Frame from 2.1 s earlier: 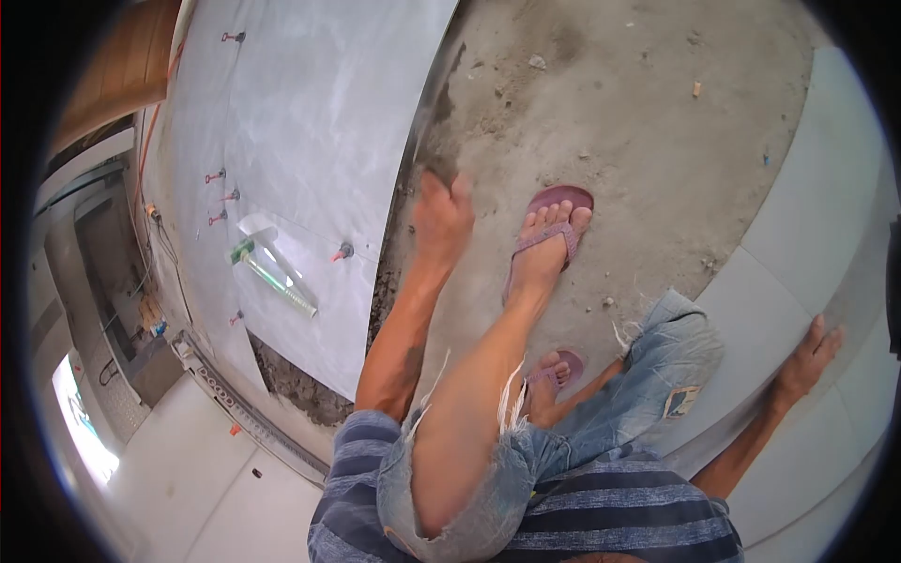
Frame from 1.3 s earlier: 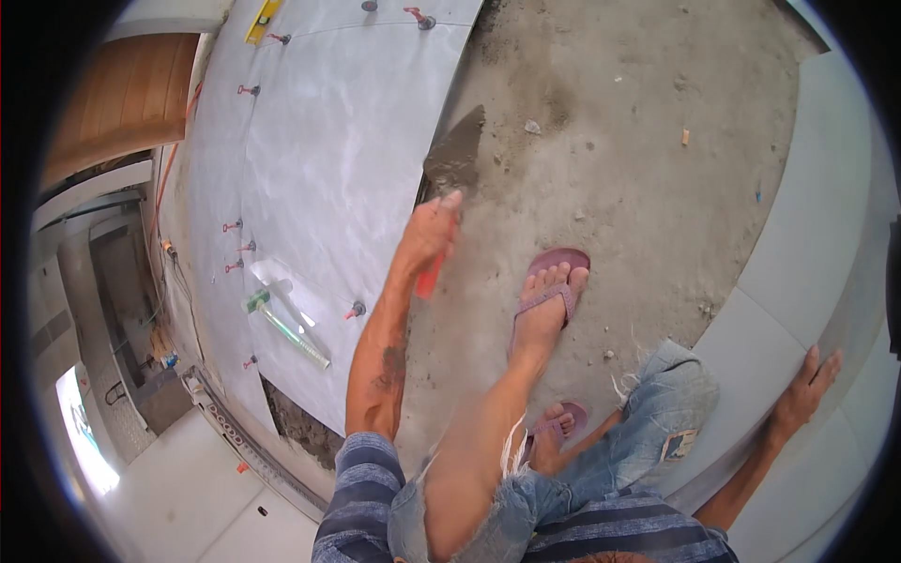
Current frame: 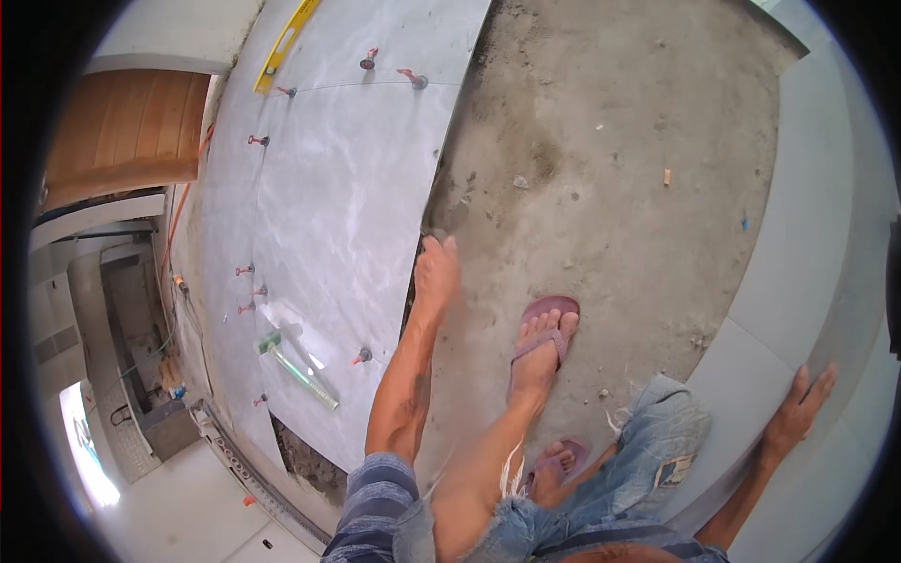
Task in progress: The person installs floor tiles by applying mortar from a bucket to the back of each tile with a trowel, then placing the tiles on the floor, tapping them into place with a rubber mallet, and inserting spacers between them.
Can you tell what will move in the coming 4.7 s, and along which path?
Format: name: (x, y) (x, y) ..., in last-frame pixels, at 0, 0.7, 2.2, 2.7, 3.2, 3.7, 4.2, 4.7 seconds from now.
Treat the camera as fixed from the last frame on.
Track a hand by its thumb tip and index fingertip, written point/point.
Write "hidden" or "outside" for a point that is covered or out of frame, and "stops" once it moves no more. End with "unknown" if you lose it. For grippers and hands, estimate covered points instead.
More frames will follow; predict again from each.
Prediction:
steel trowel with orange handle: (434, 236) (448, 261) hidden (432, 133) (469, 106) (423, 257) (397, 365) (384, 436)
left hand: (455, 243)/(439, 251) (471, 261)/(464, 278) (437, 423)/(426, 420) (444, 150)/(423, 160) (471, 134)/(454, 136) (439, 271)/(423, 281) (414, 383)/(404, 383) (401, 454)/(395, 450)
right hand: (805, 372)/(831, 368) (804, 372)/(831, 366) (810, 342)/(838, 326) (818, 305)/(849, 270) (820, 302)/(850, 267) (826, 309)/(856, 277) (817, 296)/(849, 260) (823, 277)/(844, 251)

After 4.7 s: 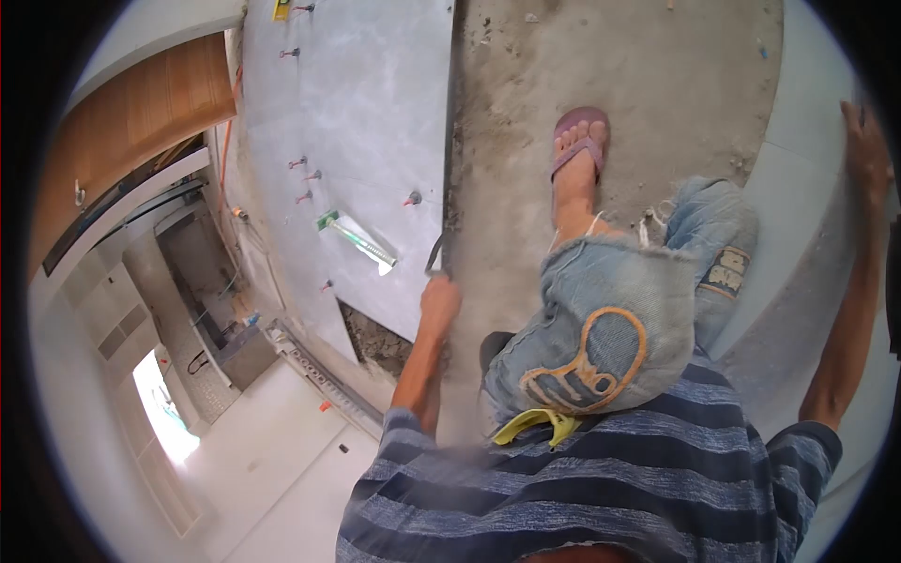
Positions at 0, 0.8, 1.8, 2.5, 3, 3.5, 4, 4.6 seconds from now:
steel trowel with orange handle: (435, 272) (446, 134) (514, 112) (524, 146) (503, 248) (481, 262) (462, 369) (428, 354)
left hand: (452, 288)/(447, 287) (465, 148)/(458, 151) (522, 107)/(519, 122) (524, 148)/(538, 152) (498, 234)/(504, 231) (485, 247)/(489, 248) (471, 362)/(470, 372) (440, 365)/(430, 362)

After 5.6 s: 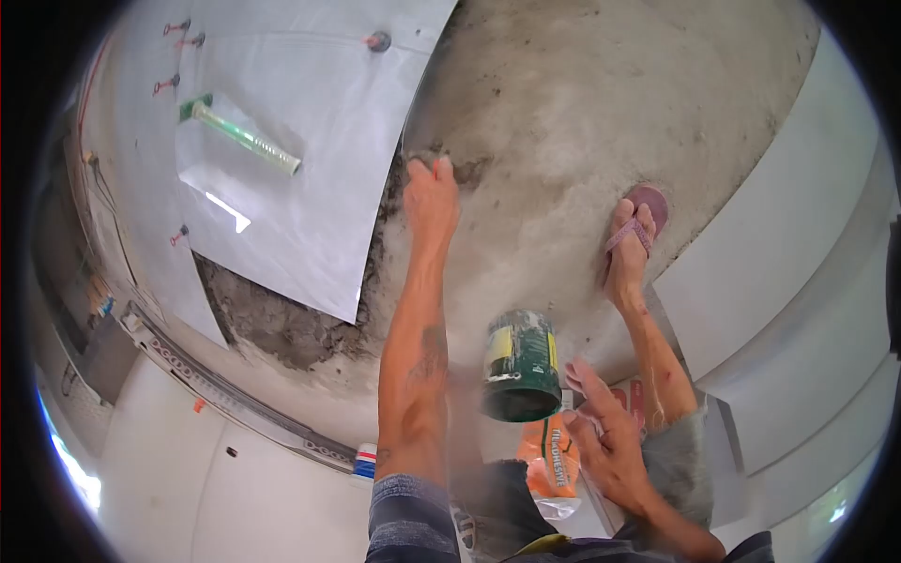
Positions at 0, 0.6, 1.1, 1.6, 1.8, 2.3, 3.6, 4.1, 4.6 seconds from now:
steel trowel with orange handle: (425, 159) (416, 285) (424, 288) (371, 324) (393, 332) (380, 273) (357, 386) (374, 377) (411, 379)
left hand: (446, 161)/(429, 176) (428, 282)/(437, 290) (435, 287)/(437, 296) (387, 326)/(381, 333) (406, 333)/(399, 340) (401, 278)/(392, 283) (365, 387)/(363, 390) (382, 375)/(387, 378) (421, 381)/(418, 386)
right hand: (575, 420)/(579, 367) (622, 415)/(621, 361) (573, 436)/(571, 392) (511, 437)/(511, 404) (511, 444)/(506, 411) (521, 437)/(522, 405) (487, 420)/(486, 396) (493, 410)/(490, 394) (501, 416)/(493, 399)

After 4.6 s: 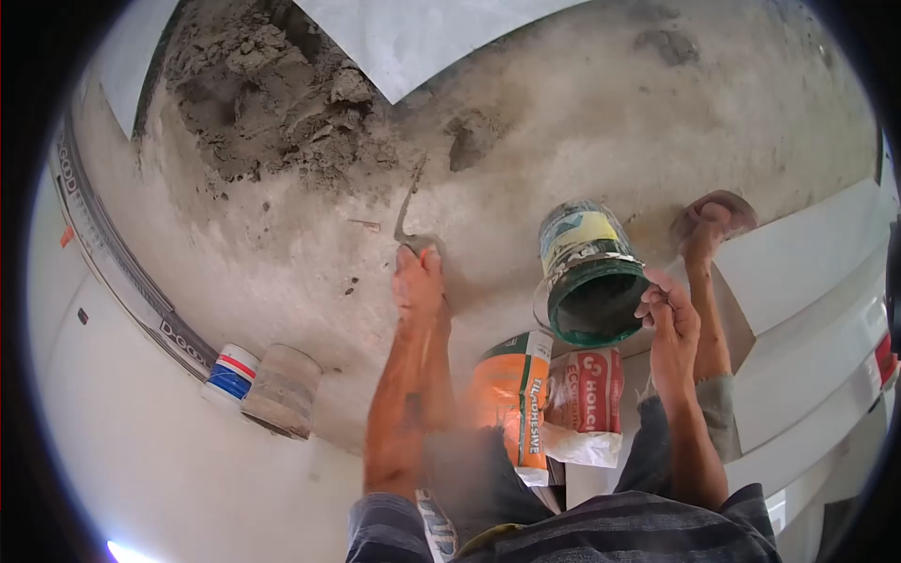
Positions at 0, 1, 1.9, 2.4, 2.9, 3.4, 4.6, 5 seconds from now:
steel trowel with orange handle: (412, 239) (421, 179) (415, 178) (420, 160) (351, 164) (221, 299) (710, 80) (556, 127)
left hand: (432, 247)/(414, 255) (441, 197)/(414, 199) (439, 187)/(417, 197) (442, 167)/(422, 176) (374, 179)/(354, 190) (236, 292)/(243, 285) (727, 95)/(705, 83) (575, 138)/(545, 131)
right hand: (653, 304)/(647, 275) (680, 309)/(670, 284) (698, 309)/(687, 290) (663, 305)/(652, 282) (648, 313)/(637, 289) (656, 302)/(646, 280) (791, 269)/(784, 249) (744, 272)/(731, 258)

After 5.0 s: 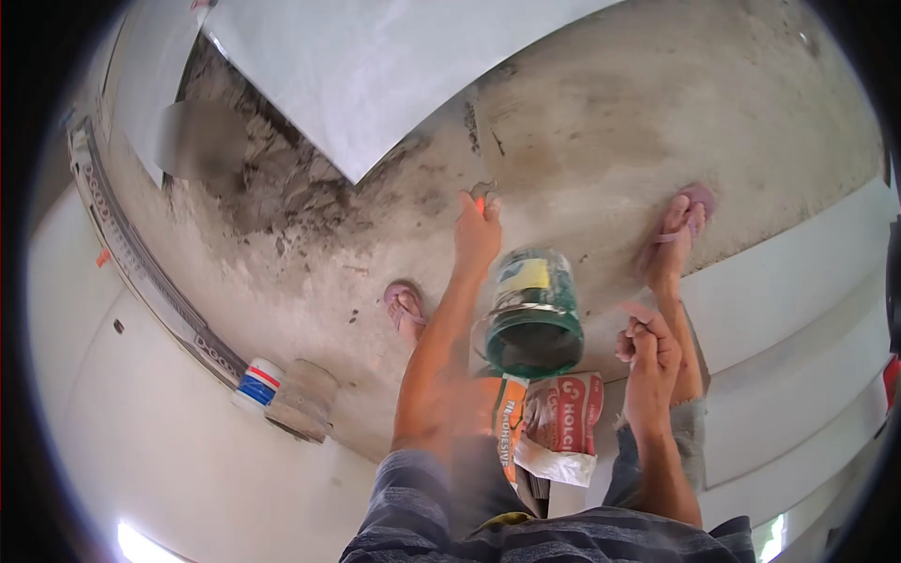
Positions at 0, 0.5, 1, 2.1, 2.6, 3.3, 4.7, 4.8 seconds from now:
steel trowel with orange handle: (481, 193) (337, 299) (397, 269) (612, 69) (429, 186) (336, 305) (446, 186) (484, 166)
left hand: (497, 202)/(474, 196) (348, 308)/(340, 307) (407, 269)/(414, 280) (633, 82)/(616, 99) (437, 202)/(434, 221) (346, 315)/(346, 322) (464, 177)/(458, 183) (505, 147)/(501, 152)
right hand: (635, 329)/(621, 315) (585, 339)/(571, 324) (682, 335)/(666, 313) (735, 307)/(727, 288) (613, 324)/(599, 310) (602, 313)/(592, 298) (664, 306)/(654, 286) (674, 306)/(665, 286)

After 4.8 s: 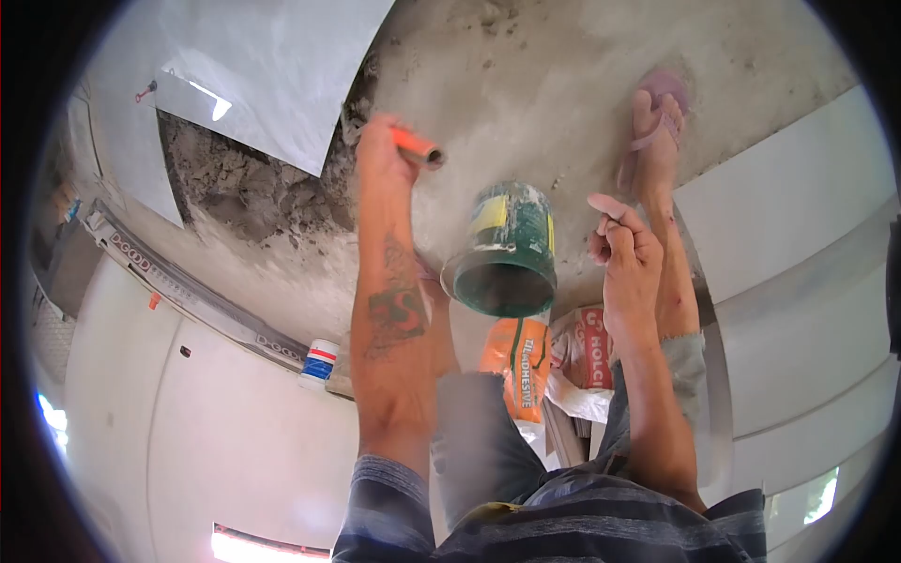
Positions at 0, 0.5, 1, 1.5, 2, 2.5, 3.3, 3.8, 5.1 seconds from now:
steel trowel with orange handle: (383, 135) (412, 180) (513, 30) (498, 23) outside outside (363, 243) (529, 7) (433, 147)
left hand: (397, 110)/(395, 116) (427, 193)/(417, 206) (532, 39)/(509, 53) (520, 25)/(524, 65) (472, 4)/(466, 25) outside (377, 262)/(365, 264) (541, 16)/(526, 23) (432, 158)/(433, 162)
right hand: (611, 228)/(593, 206) (632, 220)/(614, 196) (615, 225)/(596, 204) (667, 196)/(647, 169) (657, 209)/(638, 184) (652, 208)/(635, 179) (580, 238)/(565, 221) (609, 229)/(586, 210) (572, 232)/(555, 216)

